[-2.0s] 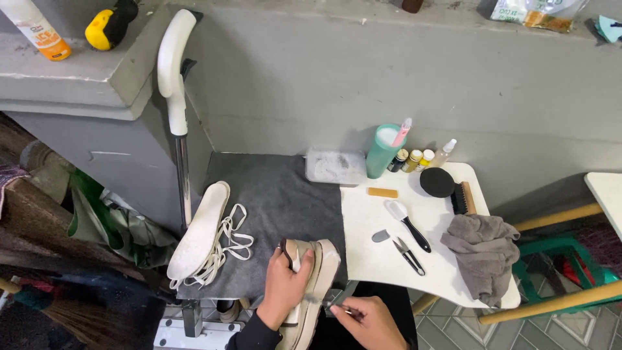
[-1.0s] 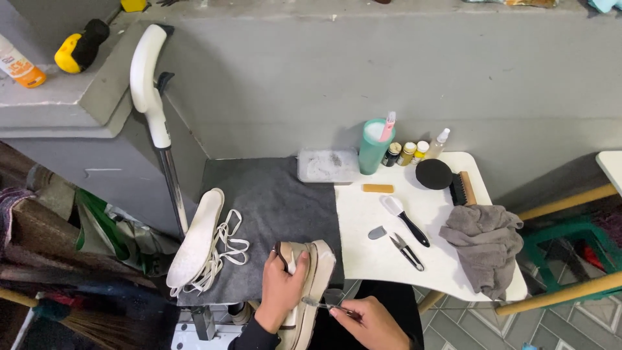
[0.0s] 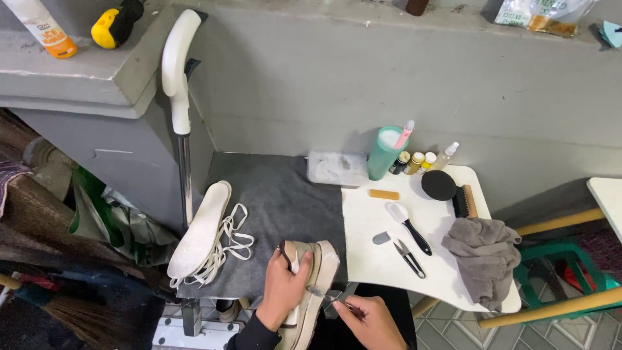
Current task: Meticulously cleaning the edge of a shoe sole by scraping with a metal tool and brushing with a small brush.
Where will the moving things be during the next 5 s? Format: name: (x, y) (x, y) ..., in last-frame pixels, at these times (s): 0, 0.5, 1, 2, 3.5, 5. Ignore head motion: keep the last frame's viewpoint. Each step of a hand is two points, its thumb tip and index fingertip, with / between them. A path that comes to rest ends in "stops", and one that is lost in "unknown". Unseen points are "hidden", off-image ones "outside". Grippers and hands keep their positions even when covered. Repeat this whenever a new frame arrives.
left hand: (307, 253)/(300, 273) (308, 254)/(298, 274) (311, 253)/(307, 270) (309, 252)/(304, 272) (312, 254)/(311, 266) (310, 255)/(312, 261)

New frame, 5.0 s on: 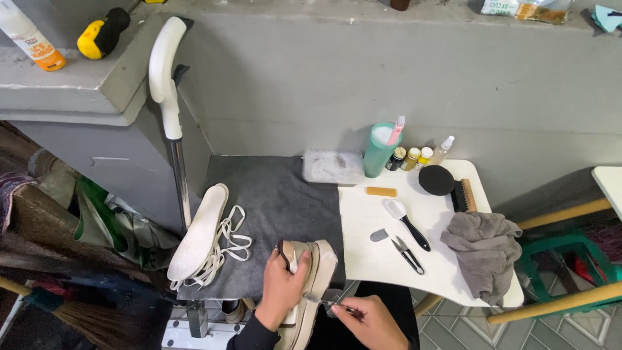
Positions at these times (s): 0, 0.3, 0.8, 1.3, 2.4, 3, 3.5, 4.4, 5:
small toothbrush with clear handle: (329, 303) (329, 303) (335, 294) (336, 292) (332, 297) (334, 295) (329, 302) (328, 303) (331, 296)
left hand: (305, 253)/(307, 260) (305, 252)/(307, 261) (305, 252)/(294, 275) (306, 252)/(300, 273) (305, 253)/(305, 267) (305, 253)/(308, 264) (304, 253)/(308, 264) (304, 252)/(301, 271) (303, 252)/(297, 275)
right hand: (334, 308)/(349, 323) (333, 309)/(340, 321) (337, 299)/(358, 315) (339, 297)/(362, 314) (335, 302)/(356, 317) (337, 300)/(354, 316) (333, 307)/(349, 322) (331, 308)/(347, 323) (334, 301)/(357, 318)

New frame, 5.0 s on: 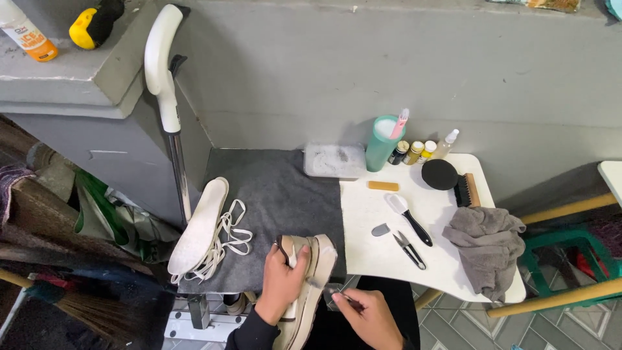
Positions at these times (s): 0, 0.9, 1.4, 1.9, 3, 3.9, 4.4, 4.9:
small toothbrush with clear handle: (331, 291) (338, 287) (325, 307) (339, 289) (336, 289) (341, 288) (330, 299) (322, 315)
left hand: (304, 247)/(297, 269) (305, 247)/(306, 261) (305, 248)/(308, 255) (307, 249)/(304, 262) (304, 249)/(304, 263) (304, 250)/(306, 262) (305, 251)/(308, 256) (305, 250)/(305, 261)
right hand: (335, 296)/(358, 313) (340, 293)/(349, 308) (328, 310)/(341, 324) (340, 295)/(357, 314) (338, 296)/(350, 312) (343, 296)/(360, 312) (331, 304)/(342, 319) (323, 319)/(345, 332)

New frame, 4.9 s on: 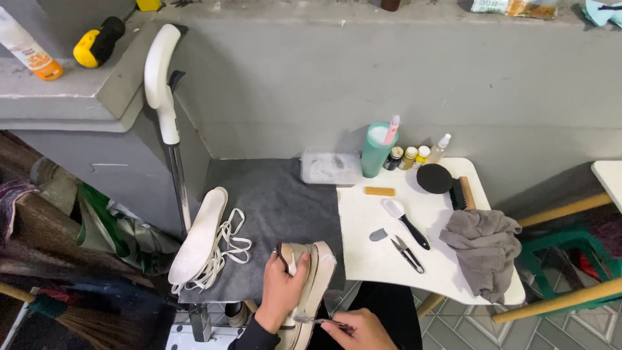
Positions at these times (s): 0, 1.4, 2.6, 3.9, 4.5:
small toothbrush with clear handle: (322, 321) (332, 303) (328, 306) (339, 302) (323, 322)
left hand: (303, 255)/(304, 267) (303, 254)/(292, 279) (302, 256)/(303, 272) (302, 257)/(302, 268) (302, 255)/(299, 275)
right hand: (322, 325)/(345, 338) (334, 309)/(350, 325) (330, 310)/(348, 325) (339, 307)/(358, 324) (324, 325)/(346, 340)

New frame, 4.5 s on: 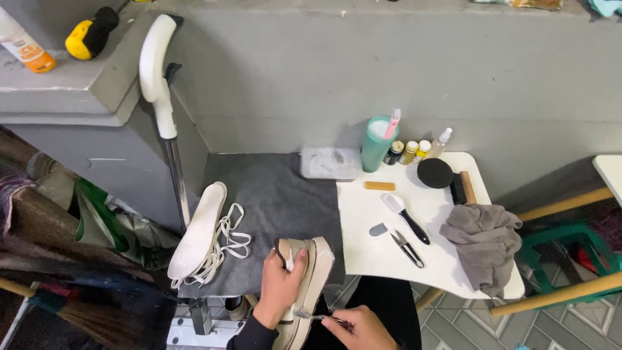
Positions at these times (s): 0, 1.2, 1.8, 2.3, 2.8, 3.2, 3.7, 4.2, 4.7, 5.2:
small toothbrush with clear handle: (322, 317) (359, 290) (353, 262) (337, 311) (361, 269) (334, 325) (337, 314) (335, 304) (341, 288) (326, 326)
left hand: (301, 251)/(298, 271) (310, 259)/(301, 269) (313, 259)/(302, 270) (313, 252)/(305, 267) (318, 253)/(305, 270) (318, 252)/(305, 274) (316, 249)/(304, 272) (314, 247)/(303, 267) (309, 245)/(300, 265) (308, 246)/(299, 265)
right hand: (324, 320)/(345, 334) (367, 302)/(366, 295) (359, 267)/(361, 270) (343, 317)/(345, 325) (368, 279)/(369, 281) (341, 333)/(342, 340) (344, 320)/(345, 324) (343, 313)/(343, 319) (348, 297)/(349, 302) (332, 333)/(334, 337)

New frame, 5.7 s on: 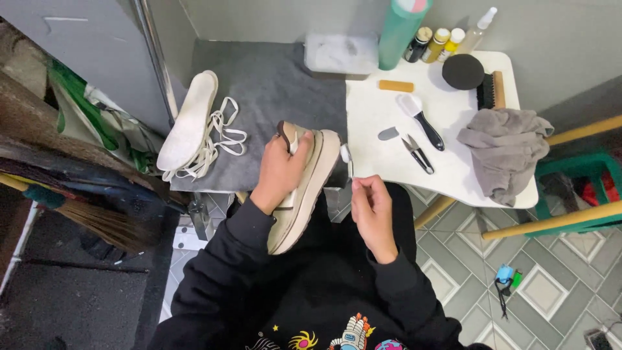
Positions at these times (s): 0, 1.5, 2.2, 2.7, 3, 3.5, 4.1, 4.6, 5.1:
beige platform sneaker: (303, 188) (299, 185) (301, 184) (298, 184) (298, 185) (297, 184) (293, 185) (293, 187) (287, 186)
small toothbrush with clear handle: (351, 172) (361, 155) (336, 187) (336, 202) (319, 233) (332, 209) (325, 209) (332, 164) (331, 164)
left hand: (308, 134)/(302, 159) (303, 137)/(298, 157) (304, 132)/(295, 157) (300, 129)/(293, 157) (300, 130)/(294, 157) (295, 125)/(290, 150) (291, 128)/(293, 148) (292, 131)/(291, 151) (287, 128)/(273, 139)
right hand: (358, 184)/(353, 191) (369, 162)/(367, 165) (344, 194)/(351, 202) (343, 211)/(342, 216) (325, 241)/(329, 244) (339, 219)/(338, 222) (333, 224)/(326, 222) (335, 174)/(330, 181) (334, 174)/(331, 179)

